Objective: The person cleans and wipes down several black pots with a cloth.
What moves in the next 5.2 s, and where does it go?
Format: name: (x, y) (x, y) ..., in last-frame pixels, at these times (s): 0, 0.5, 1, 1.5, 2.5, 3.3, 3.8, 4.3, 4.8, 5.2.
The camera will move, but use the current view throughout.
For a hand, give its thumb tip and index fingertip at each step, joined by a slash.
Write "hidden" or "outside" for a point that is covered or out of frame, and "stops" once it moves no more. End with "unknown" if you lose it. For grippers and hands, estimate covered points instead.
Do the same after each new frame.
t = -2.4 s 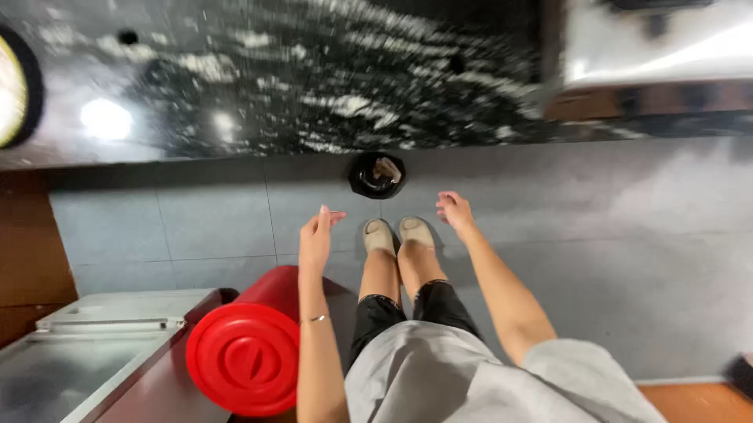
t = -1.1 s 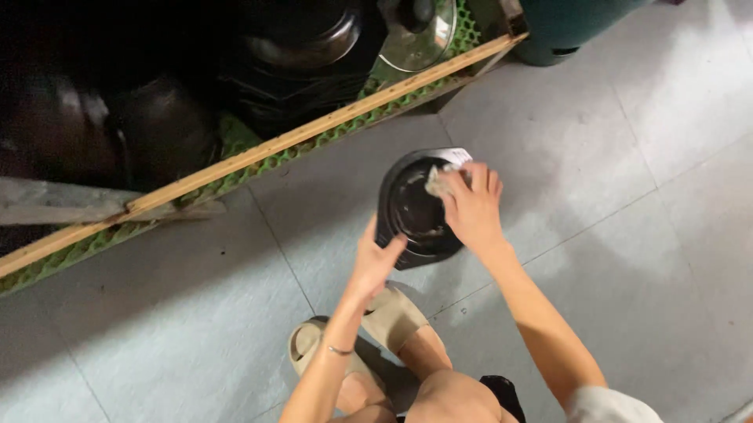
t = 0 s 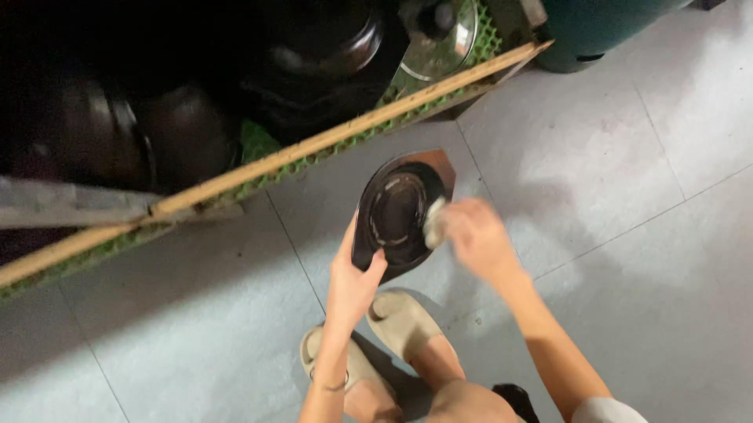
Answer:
beige cleaning cloth: (434, 222) (386, 207) (436, 198) (358, 260) (424, 232) (270, 237) (320, 249) (353, 259) (348, 91) (395, 111)
shallow black pot with handles: (402, 215) (440, 235) (417, 248) (368, 262) (358, 252) (270, 294) (327, 276) (360, 283) (338, 254) (333, 244)
shallow black pot with handles: (324, 33) (324, 33) (324, 33) (324, 33) (324, 33) (324, 33) (324, 33) (324, 33) (324, 33) outside
left hand: (381, 254)/(363, 214) (403, 268)/(390, 227) (396, 262)/(367, 222) (365, 270)/(371, 237) (321, 241)/(313, 225) (349, 280)/(338, 241) (366, 273)/(367, 258) (333, 254)/(336, 257) (316, 258)/(315, 271) (332, 263)/(322, 274)
right hand: (452, 224)/(446, 213) (388, 237)/(377, 233) (445, 186)/(446, 183) (383, 255)/(380, 231) (421, 229)/(435, 202) (294, 221)/(288, 200) (332, 235)/(328, 222) (379, 231)/(367, 217) (371, 69)/(372, 53) (423, 45)/(430, 50)

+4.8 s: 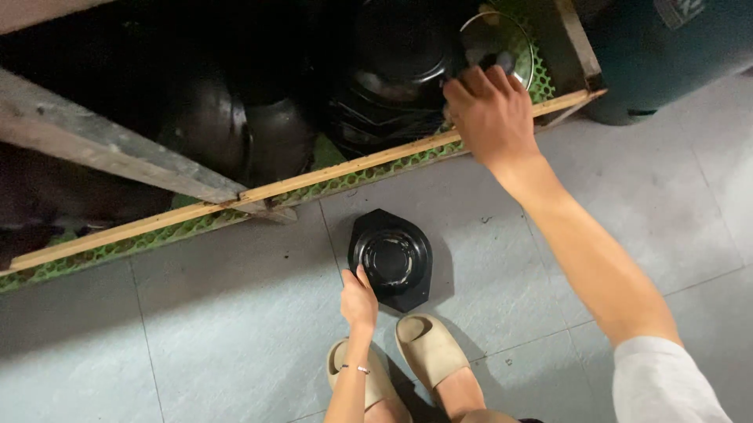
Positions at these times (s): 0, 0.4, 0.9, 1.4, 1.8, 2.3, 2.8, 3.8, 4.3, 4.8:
beige cleaning cloth: (451, 112) (525, 115) (549, 242) (471, 210) (451, 205) (443, 219) (434, 197) (439, 197) (543, 224) (474, 241)
shallow black pot with handles: (389, 260) (385, 251) (385, 232) stops
shallow black pot with handles: (400, 47) (444, 35) (452, 236) (454, 244) (426, 223) (462, 247) (455, 255) (456, 254) (458, 250) (451, 258)
left hand: (361, 267)/(356, 280) (373, 275)/(361, 285) (406, 262)/(400, 239) (431, 278)/(417, 249) (410, 271)/(394, 238) (436, 279)/(421, 240) (446, 297)/(428, 249) (429, 289)/(410, 248) (409, 284)/(414, 247) (428, 277)/(429, 239)
right hand: (454, 103)/(459, 91) (513, 85)/(520, 89) (527, 215)/(532, 207) (464, 228)/(458, 210) (458, 223)/(444, 208) (452, 235)/(438, 225) (444, 215)/(427, 207) (447, 212)/(434, 205) (547, 226)/(547, 212) (486, 261)/(470, 240)

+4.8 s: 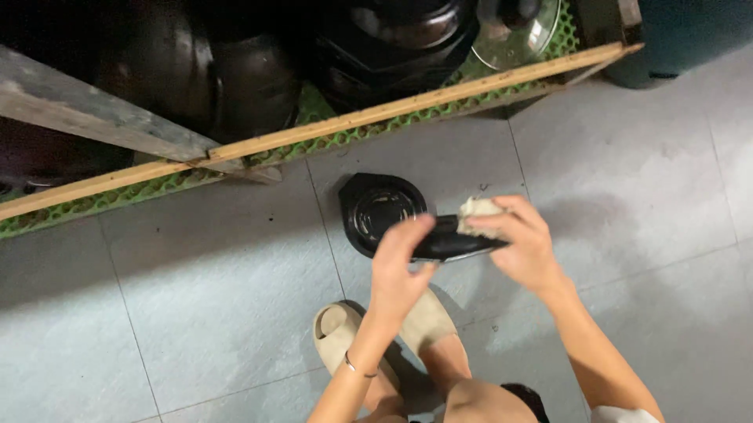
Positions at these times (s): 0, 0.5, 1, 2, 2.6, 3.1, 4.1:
beige cleaning cloth: (479, 217) (430, 238) (459, 215) (335, 25) (317, 54) outside (552, 203)
shallow black pot with handles: (453, 240) (427, 253) (402, 226) (371, 235) stops
shallow black pot with handles: (402, 19) (402, 19) (402, 19) (402, 19) (367, 7) outside (466, 222)
left hand: (426, 259)/(429, 219) (411, 251)/(413, 224) (381, 244)/(344, 213) (371, 250)/(350, 232) (382, 252)/(369, 232) (380, 255)/(374, 237) (443, 271)/(440, 248)
right hand: (490, 240)/(475, 218) (431, 261)/(423, 244) (441, 233)/(453, 206) (347, 94)/(338, 47) (318, 76)/(303, 68) (428, 40)/outside (524, 211)/(586, 185)

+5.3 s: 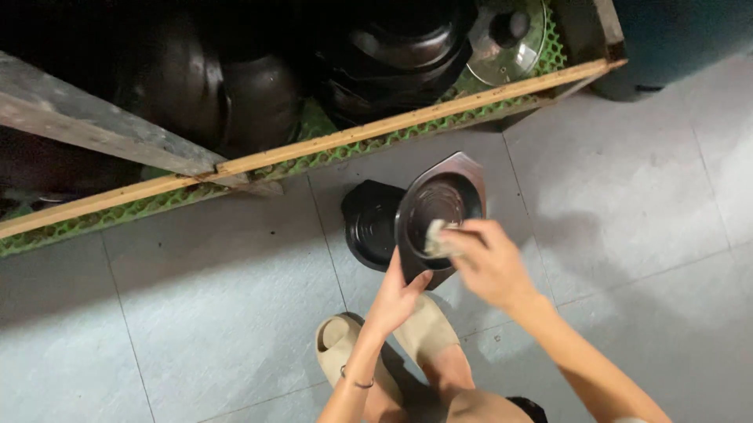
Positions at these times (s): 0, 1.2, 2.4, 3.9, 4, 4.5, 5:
beige cleaning cloth: (439, 239) hidden (444, 232) (430, 265) (450, 251) (527, 224) (528, 226)
shallow black pot with handles: (439, 219) (441, 204) (398, 211) (436, 220) (437, 221) (458, 237) (450, 234)
left hand: (430, 271)/(418, 235) (427, 270)/(416, 246) (389, 259)/(384, 236) (424, 276)/(412, 237) (418, 271)/(403, 231) (408, 279)/(429, 247) (382, 255)/(392, 236)
right hand: (453, 255)/(444, 236) (458, 271)/(449, 252) (444, 236)/(445, 223) (434, 259)/(427, 246) (465, 258)/(460, 253) (520, 219)/(522, 201) (543, 217)/(541, 201)

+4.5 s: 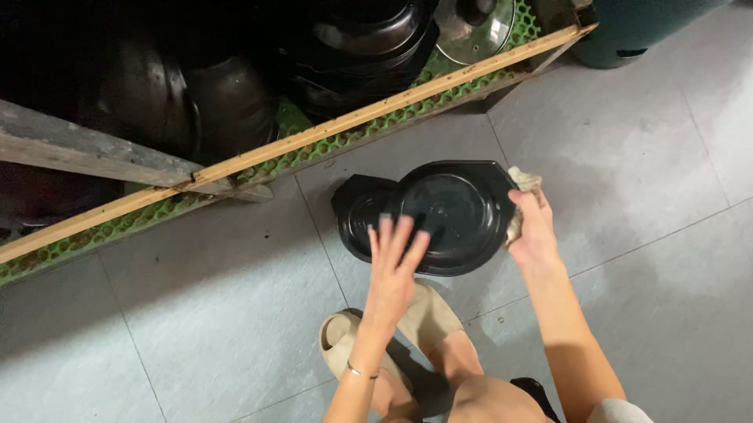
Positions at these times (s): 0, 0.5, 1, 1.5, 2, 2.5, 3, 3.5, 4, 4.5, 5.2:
beige cleaning cloth: (522, 197) (523, 200) (410, 200) (438, 238) (487, 175) (470, 161) (427, 214) (429, 241) (446, 226) (448, 225) (463, 217)
shallow black pot with handles: (451, 217) (439, 216) (415, 220) (399, 204) (423, 209) (435, 220) (404, 216) (386, 214) (369, 195) (373, 205) (384, 238)
left hand: (403, 265)/(419, 231) (375, 243)/(384, 223) (395, 250)/(392, 226) (360, 244)/(363, 221) (368, 248)/(370, 225) (383, 253)/(385, 234) (350, 250)/(358, 232) (346, 245)/(343, 225) (370, 240)/(365, 211) (406, 242)/(409, 214) (385, 185)/(374, 165)
right hand: (514, 192)/(516, 174) (537, 188)/(535, 172) (421, 221)/(406, 216) (448, 248)/(436, 244) (489, 184)/(482, 172) (476, 170)/(466, 162) (448, 222)/(429, 218) (450, 249)/(431, 245) (452, 234)/(444, 223) (452, 233)/(444, 223) (462, 220)/(456, 209)

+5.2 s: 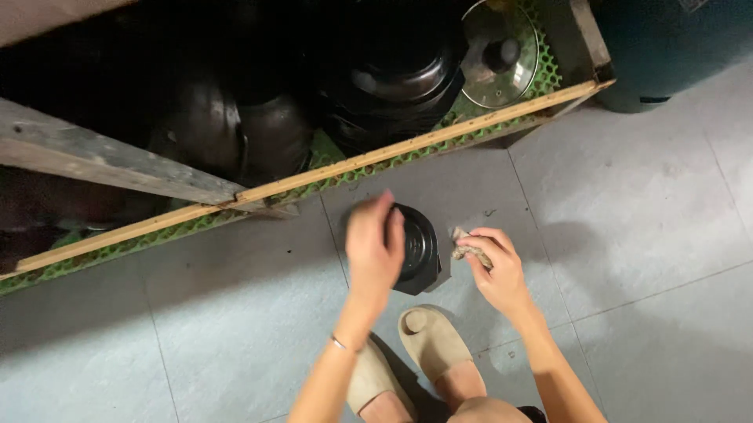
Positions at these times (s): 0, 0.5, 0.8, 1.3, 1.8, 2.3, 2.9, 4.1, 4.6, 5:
beige cleaning cloth: (469, 249) (470, 250) (469, 250) (474, 74) (467, 52) (495, 155) (366, 242) (403, 269) (486, 221) (491, 230)
shallow black pot with handles: (394, 56) (394, 56) (394, 56) (376, 59) (380, 78) (440, 240) (383, 233) (420, 257) (450, 264) (428, 262)
left hand: (396, 215)/(387, 196) (340, 113)/(335, 114) (327, 97)/(325, 103) (329, 99)/(330, 106) (359, 85)/(359, 103) (378, 223)/(382, 218) (357, 245)/(368, 222) (354, 261)/(364, 235) (446, 337)/(472, 301) (369, 262)/(386, 250)
right hand: (468, 253)/(463, 242) (468, 255)/(464, 242) (469, 255)/(466, 242) (485, 43)/(481, 19) (464, 42)/(455, 24) (500, 163)/(497, 149) (374, 258)/(367, 248) (413, 277)/(408, 271) (486, 235)/(478, 217) (495, 244)/(496, 227)

